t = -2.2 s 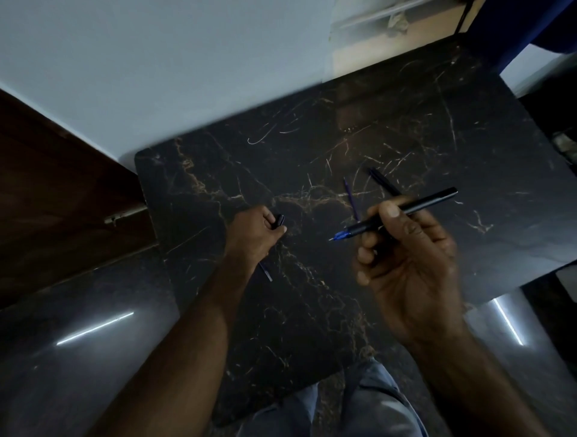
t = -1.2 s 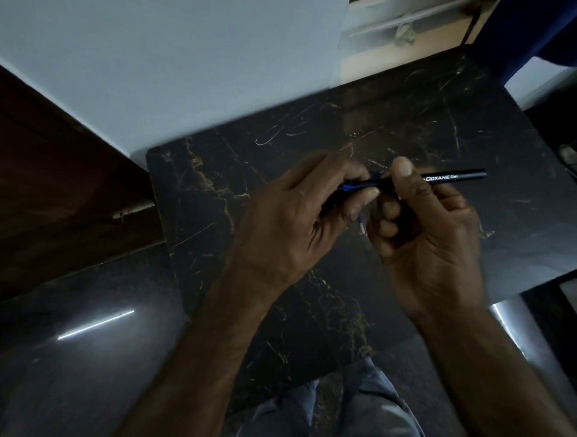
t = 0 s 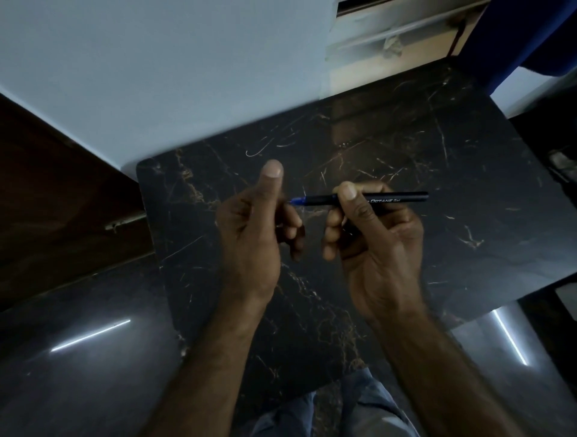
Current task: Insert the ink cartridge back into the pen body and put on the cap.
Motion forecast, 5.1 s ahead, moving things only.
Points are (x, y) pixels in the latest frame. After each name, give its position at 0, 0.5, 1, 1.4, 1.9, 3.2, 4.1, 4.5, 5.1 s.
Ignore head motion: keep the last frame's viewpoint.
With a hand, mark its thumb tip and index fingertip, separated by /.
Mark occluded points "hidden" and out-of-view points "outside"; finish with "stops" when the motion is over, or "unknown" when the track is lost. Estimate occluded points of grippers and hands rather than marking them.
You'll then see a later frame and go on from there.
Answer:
black pen barrel: (380, 197) (377, 196) (372, 205) (383, 192) (395, 196) (422, 205) stops
blue-tipped pen grip section: (311, 201) (313, 195) (302, 204) (293, 194) (235, 196) (277, 257) (262, 242) (252, 228) (255, 231)
blue ink cartridge: hidden hidden hidden hidden (318, 197) (347, 210) stops
left hand: (276, 171)/(299, 211) (314, 201)/(313, 188) (290, 190)/(303, 218) (301, 197)/(304, 194) (231, 201)/(242, 190) (285, 262)/(274, 250) (266, 245)/(259, 243) (256, 228)/(248, 229) (260, 233)/(249, 227)
right hand: (344, 192)/(340, 199) (345, 188)/(334, 196) (331, 199)/(327, 197) (347, 188)/(340, 191) (349, 194)/(352, 197) (376, 202)/(381, 207) (375, 203)/(379, 209) (373, 206)/(377, 211) (376, 205)/(382, 210)

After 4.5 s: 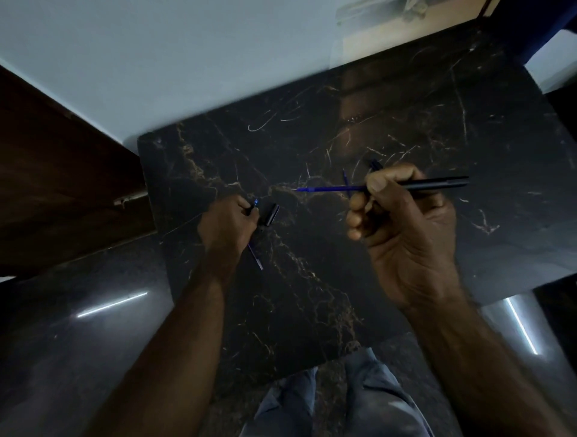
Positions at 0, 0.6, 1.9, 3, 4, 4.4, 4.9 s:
black pen barrel: (420, 184) (424, 184) (427, 181) (436, 187) (438, 174) (440, 161) (465, 149)
blue ink cartridge: (334, 188) (337, 188) (286, 244) (294, 226) (294, 226) (294, 226) hidden
blue ink cartridge: (252, 251) (252, 251) (252, 251) hidden (245, 230) (309, 141) (365, 140)
left hand: (256, 206)/(248, 206) (260, 211)/(249, 205) (272, 217)/(271, 227) (276, 198)/(274, 212) (239, 220)/(242, 232) (280, 147)/(293, 153) (321, 147)/(325, 149)
right hand: (370, 181)/(374, 187) (373, 180)/(380, 186) (385, 167)/(387, 175) (391, 182)/(391, 191) (387, 176)/(392, 184) (406, 161)/(380, 161) (429, 150)/(405, 145)

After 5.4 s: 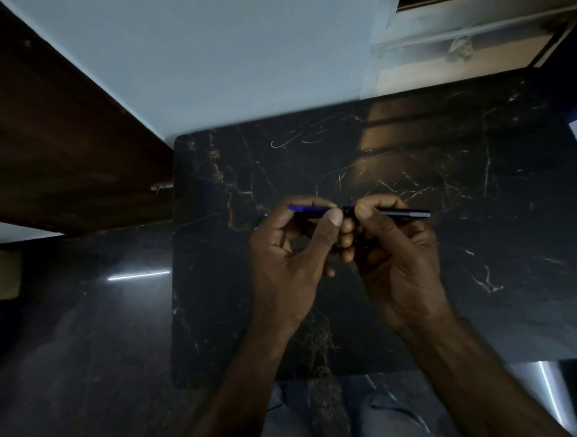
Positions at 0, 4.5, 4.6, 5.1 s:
black pen barrel: (388, 214) (299, 210) (295, 210) (317, 207)
blue-tipped pen grip section: hidden (190, 196) (188, 195) (210, 193)
left hand: (326, 213)/(326, 208) (231, 197)/(219, 175) (234, 204)/(224, 182) (240, 201)/(235, 177)
right hand: (362, 212)/(358, 210) (291, 216)/(298, 201) (304, 199)/(302, 222) (316, 201)/(318, 185)

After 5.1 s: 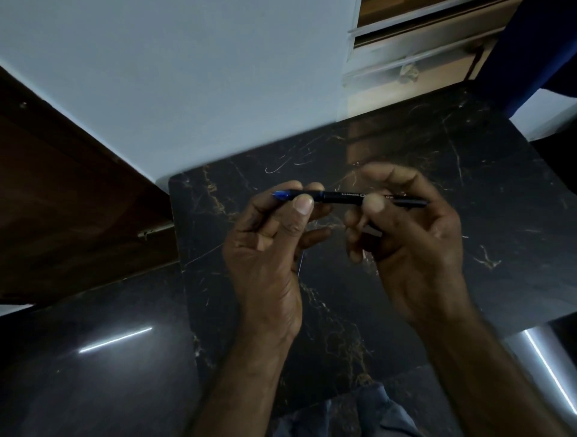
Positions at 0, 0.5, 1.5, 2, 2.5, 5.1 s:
black pen barrel: (371, 199) (386, 177) (385, 184) (373, 174) (390, 198) (286, 220)
black pen cap: hidden hidden hidden hidden (276, 235) (247, 193)
blue-tipped pen grip section: (295, 196) (308, 192) (308, 190) (298, 175) (331, 193) hidden
left hand: (301, 206)/(295, 186) (311, 204)/(309, 186) (312, 197)/(312, 184) (301, 182)/(297, 170) (290, 231)/(283, 223) (257, 199)/(255, 194)
right hand: (370, 193)/(361, 184) (390, 188)/(380, 191) (376, 174)/(378, 191) (364, 160)/(365, 184) (377, 190)/(376, 204) (326, 239)/(327, 219)

